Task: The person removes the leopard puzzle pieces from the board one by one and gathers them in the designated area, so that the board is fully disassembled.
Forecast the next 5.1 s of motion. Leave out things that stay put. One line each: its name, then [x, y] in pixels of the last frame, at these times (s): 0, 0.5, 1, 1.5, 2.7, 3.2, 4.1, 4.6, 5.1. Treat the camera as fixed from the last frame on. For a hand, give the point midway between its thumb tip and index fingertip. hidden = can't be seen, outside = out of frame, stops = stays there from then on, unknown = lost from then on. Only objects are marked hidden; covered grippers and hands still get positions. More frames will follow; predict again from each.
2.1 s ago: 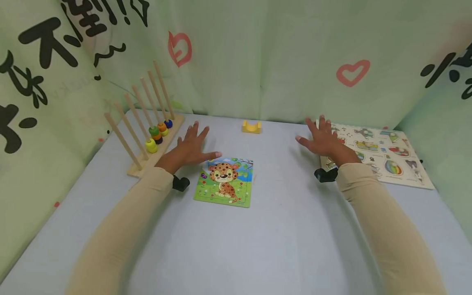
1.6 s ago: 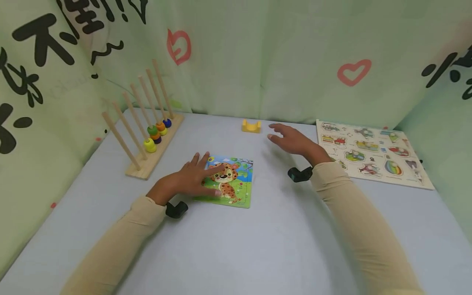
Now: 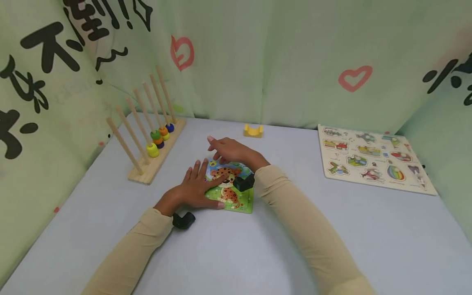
blue puzzle piece with leopard ear and bee: [217, 172] [217, 172] [217, 172] [217, 171] [218, 163] [249, 157] [264, 157] [262, 159] [265, 155]
right hand: [216, 145] [216, 151] [216, 152] [217, 151] [223, 152] [254, 147] [269, 150] [266, 152] [264, 142]

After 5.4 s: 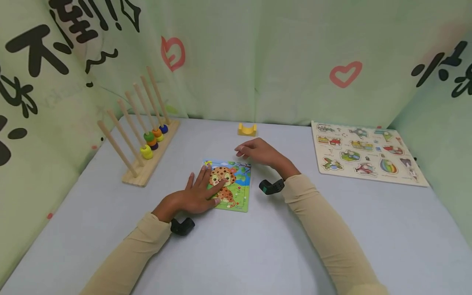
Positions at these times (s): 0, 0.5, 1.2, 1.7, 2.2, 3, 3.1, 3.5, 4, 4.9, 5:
right hand: [244, 149] [229, 153] [227, 154] [227, 154] [226, 153] [227, 151] [228, 151] [228, 151] [227, 152] stops

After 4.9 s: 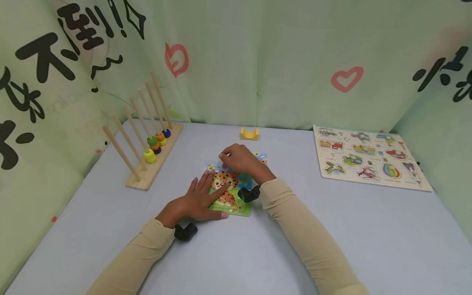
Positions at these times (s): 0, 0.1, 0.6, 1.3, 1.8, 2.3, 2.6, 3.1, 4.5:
puzzle piece with spotted leopard forehead: [229, 176] [229, 176] [229, 176] [229, 175] [227, 173] [230, 165] [239, 164] [260, 158] [278, 159]
right hand: [226, 156] [226, 156] [224, 156] [229, 166] [230, 166] [233, 158] [244, 156] [265, 150] [281, 154]

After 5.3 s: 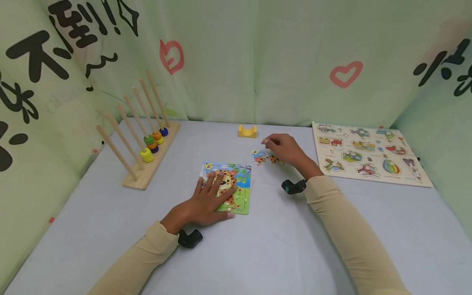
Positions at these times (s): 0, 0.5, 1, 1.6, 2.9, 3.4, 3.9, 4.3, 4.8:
blue puzzle piece with green leaves: [243, 175] [243, 175] [243, 175] [243, 175] [241, 175] [240, 174] [247, 167] [260, 166] [283, 161]
right hand: [270, 143] [258, 149] [248, 155] [243, 156] [242, 166] [243, 166] [252, 159] [265, 157] [287, 152]

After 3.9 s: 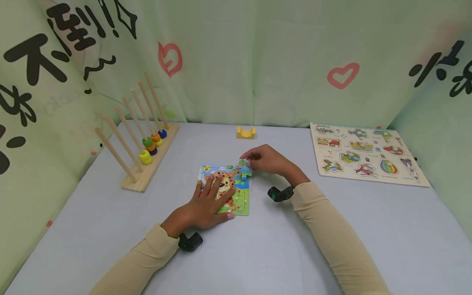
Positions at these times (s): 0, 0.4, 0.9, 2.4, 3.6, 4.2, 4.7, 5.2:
blue puzzle piece with green leaves: [246, 168] [259, 167] [282, 162] [297, 162] hidden [297, 162] stops
right hand: [251, 160] [264, 159] [285, 153] [300, 153] [267, 152] [233, 157] [224, 153] [215, 155]

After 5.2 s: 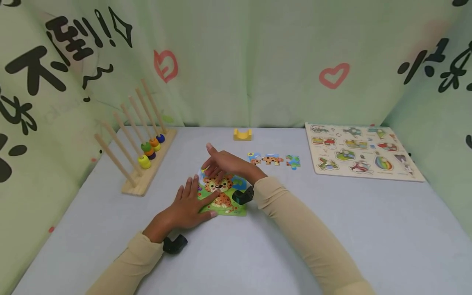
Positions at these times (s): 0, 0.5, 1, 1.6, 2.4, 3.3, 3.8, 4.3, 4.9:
green puzzle piece with leopard cheek: [207, 187] [207, 187] [207, 187] [207, 186] [221, 175] [250, 173] [259, 177] stops
right hand: [212, 158] [210, 161] [208, 173] [209, 178] [221, 163] [251, 162] [258, 168] [258, 170] [251, 163]

